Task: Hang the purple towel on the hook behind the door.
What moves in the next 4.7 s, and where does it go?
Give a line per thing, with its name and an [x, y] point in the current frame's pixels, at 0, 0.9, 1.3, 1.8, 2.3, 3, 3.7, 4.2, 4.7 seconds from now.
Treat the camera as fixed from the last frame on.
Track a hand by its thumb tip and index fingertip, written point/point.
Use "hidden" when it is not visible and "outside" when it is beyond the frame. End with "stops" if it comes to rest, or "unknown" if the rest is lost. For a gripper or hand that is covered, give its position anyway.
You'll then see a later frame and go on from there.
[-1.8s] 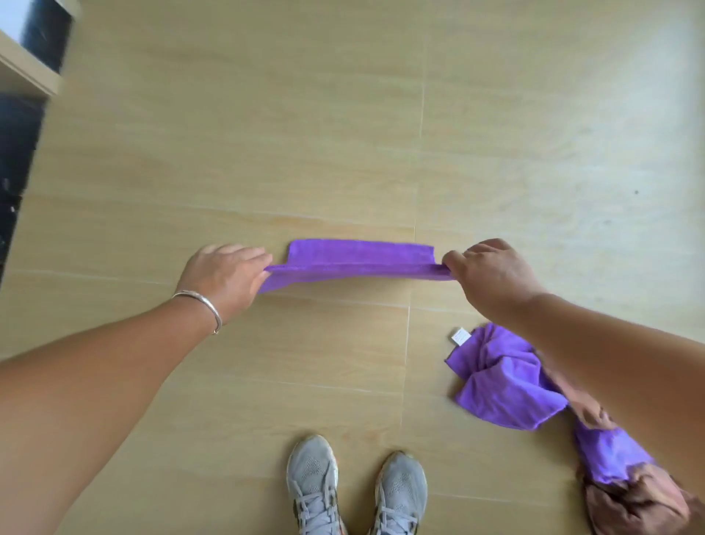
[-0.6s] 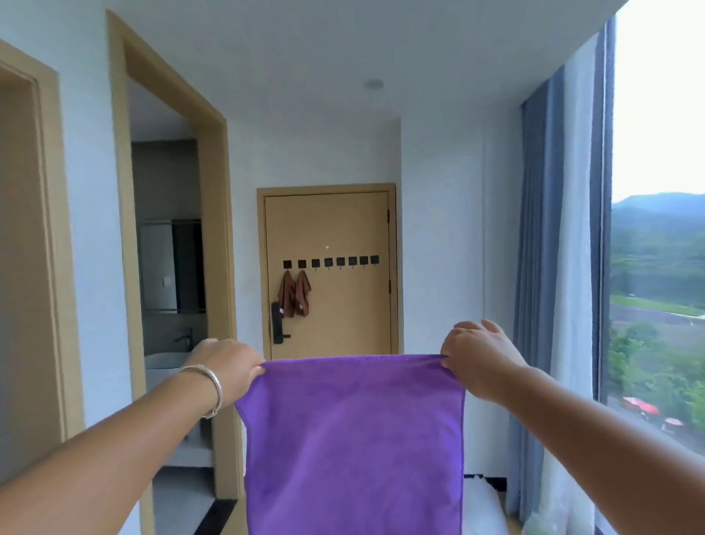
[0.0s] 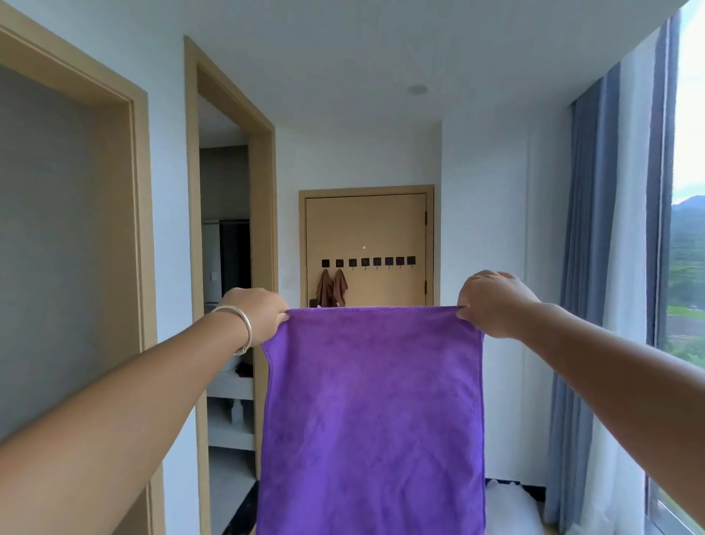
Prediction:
purple towel: [372, 425] [360, 363] [358, 337] [330, 313] [327, 306] [344, 294] [339, 288] [347, 281] [351, 278]
left hand: [289, 304]/[273, 323] [301, 304]/[293, 318] [306, 299]/[301, 311] [298, 285]/[294, 293] [299, 284]/[296, 290] [321, 276]/[320, 281] [323, 272]/[323, 275] [330, 270]/[336, 269] [335, 267]/[346, 263]
right hand: [457, 302]/[462, 308] [417, 303]/[419, 306] [402, 296]/[404, 301] [374, 285]/[374, 292] [364, 281]/[364, 286] [373, 276]/[372, 281] [366, 270]/[366, 275] [371, 267]/[367, 269] [365, 267]/[359, 265]

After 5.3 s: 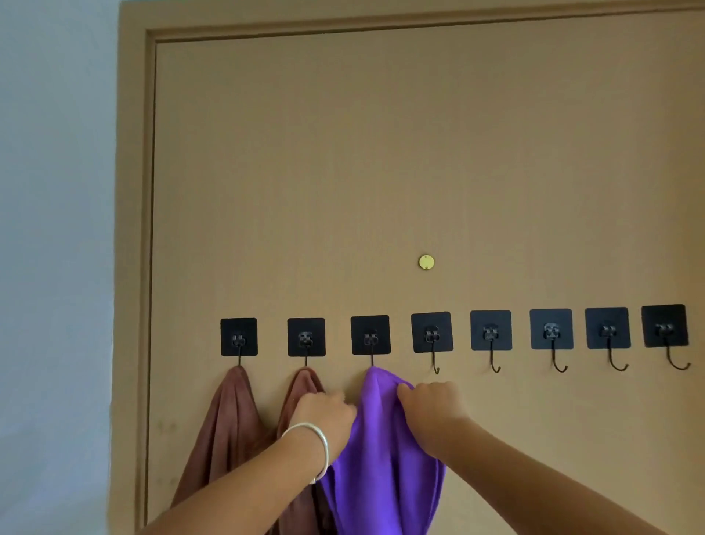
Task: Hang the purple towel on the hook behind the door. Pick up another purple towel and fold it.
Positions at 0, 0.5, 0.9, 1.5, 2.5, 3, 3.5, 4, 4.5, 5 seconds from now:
purple towel: [383, 463] [370, 452] [398, 481] hidden hidden hidden hidden hidden hidden hidden
left hand: [337, 411]/[350, 403] [323, 415]/[332, 419] [478, 376]/[476, 331] outside unknown
right hand: [415, 405]/[407, 389] [406, 437]/[394, 420] [517, 396]/[509, 360] outside unknown

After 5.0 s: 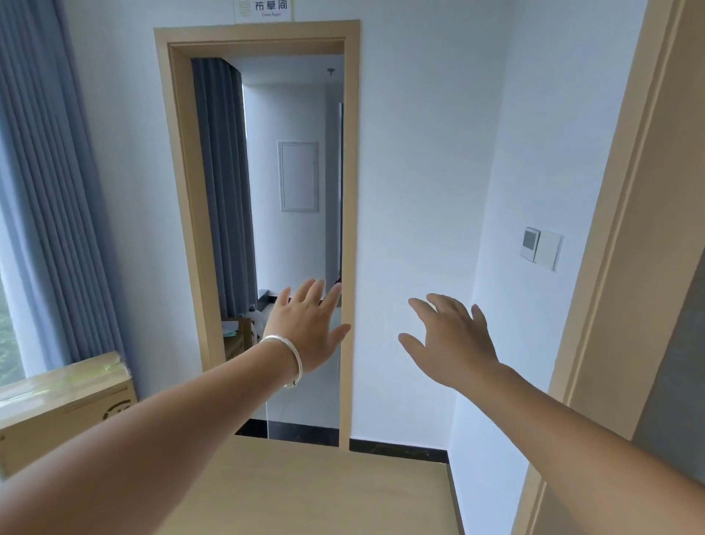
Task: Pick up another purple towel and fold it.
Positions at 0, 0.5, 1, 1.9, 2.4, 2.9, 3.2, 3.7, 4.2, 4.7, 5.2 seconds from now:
left hand: [348, 321]/[339, 279] [319, 257]/[313, 233] [250, 259]/[238, 243] [28, 373]/outside outside outside outside outside outside outside outside
right hand: [403, 330]/[412, 297] [350, 262]/[355, 243] [276, 254]/[275, 242] [85, 342]/[68, 331] [60, 487]/[35, 490] outside outside outside outside outside outside

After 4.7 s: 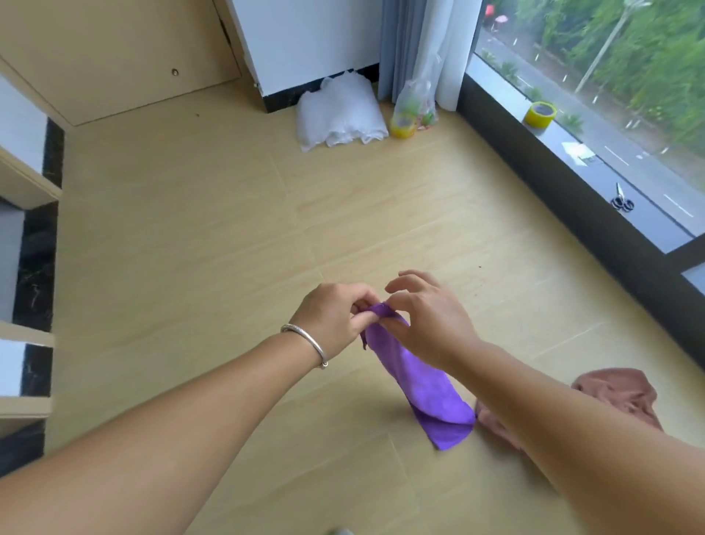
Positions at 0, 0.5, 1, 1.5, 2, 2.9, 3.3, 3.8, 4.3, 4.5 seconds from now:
purple towel: [421, 381] [308, 316] [207, 296] [116, 309] [233, 497] [322, 511] [335, 485] [334, 490] [336, 482] [322, 462]
left hand: [380, 314]/[381, 313] [295, 298]/[293, 308] [106, 274]/[116, 279] outside outside [245, 524]/[248, 529] [255, 460]/[256, 463] [280, 511]/[275, 510] [294, 523]/[291, 531] [273, 508]/[273, 517]
right hand: [381, 312]/[386, 313] [323, 259]/[319, 249] [280, 234]/[285, 235] [186, 221]/[199, 225] [354, 489]/[363, 485] [360, 446]/[368, 446] [344, 397]/[347, 392] [357, 469]/[344, 449] [344, 457]/[337, 436] [330, 437]/[319, 415]

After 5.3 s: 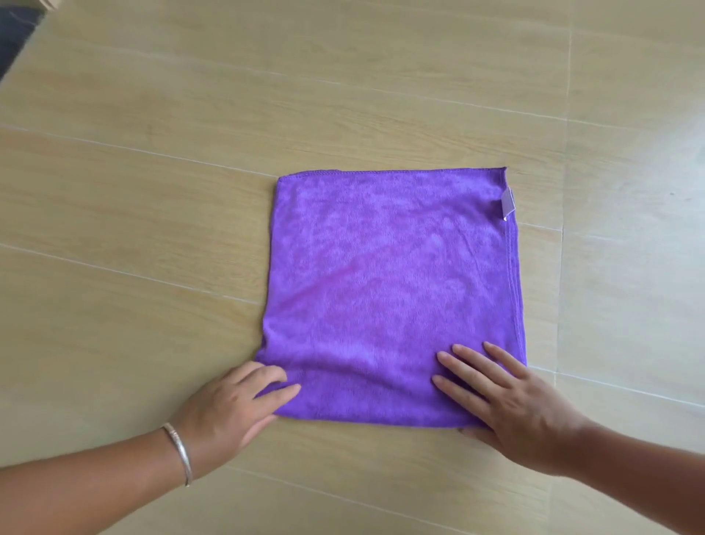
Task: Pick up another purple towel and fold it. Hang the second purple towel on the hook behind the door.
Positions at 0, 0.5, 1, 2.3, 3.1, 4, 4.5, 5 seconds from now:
purple towel: [392, 298] [394, 280] hidden hidden hidden hidden hidden hidden
left hand: [277, 416]/[293, 391] [240, 410]/[233, 405] unknown
right hand: [467, 426]/[441, 375] [514, 405]/[491, 375] unknown

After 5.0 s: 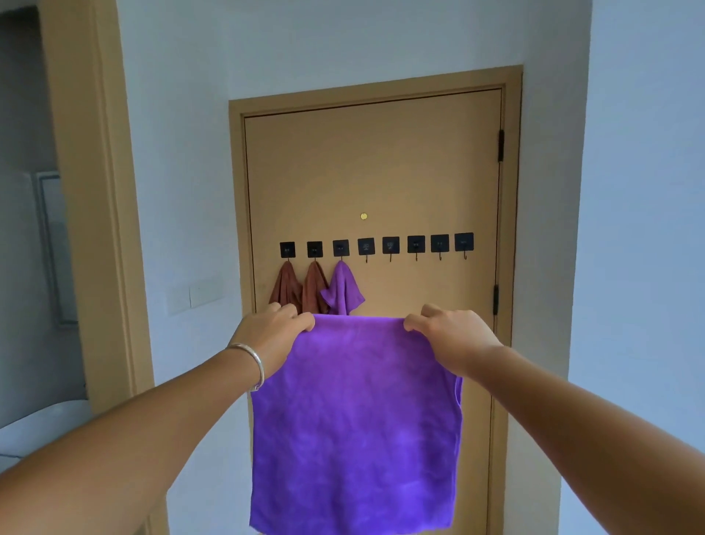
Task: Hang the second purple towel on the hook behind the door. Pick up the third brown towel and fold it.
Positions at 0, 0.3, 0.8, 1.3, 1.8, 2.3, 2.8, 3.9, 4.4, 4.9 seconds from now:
purple towel: [356, 425] [366, 368] [353, 316] [357, 289] [362, 286] [356, 293] [359, 296] [367, 309] [367, 309] hidden
left hand: [290, 335]/[310, 321] [309, 325]/[332, 305] [323, 289]/[344, 272] [333, 268]/[348, 257] [341, 267]/[352, 258] [356, 283]/[359, 281] [355, 294]/[356, 290] [393, 284]/[391, 268] [432, 301]/[441, 280] [429, 355]/[461, 329]
right hand: [434, 333]/[405, 322] [421, 316]/[397, 305] [397, 282]/[380, 275] [389, 264]/[381, 257] [387, 260]/[384, 257] [376, 280]/[375, 273] [376, 293]/[373, 279] [405, 283]/[412, 271] [443, 308]/[461, 294] [431, 376]/[455, 366]

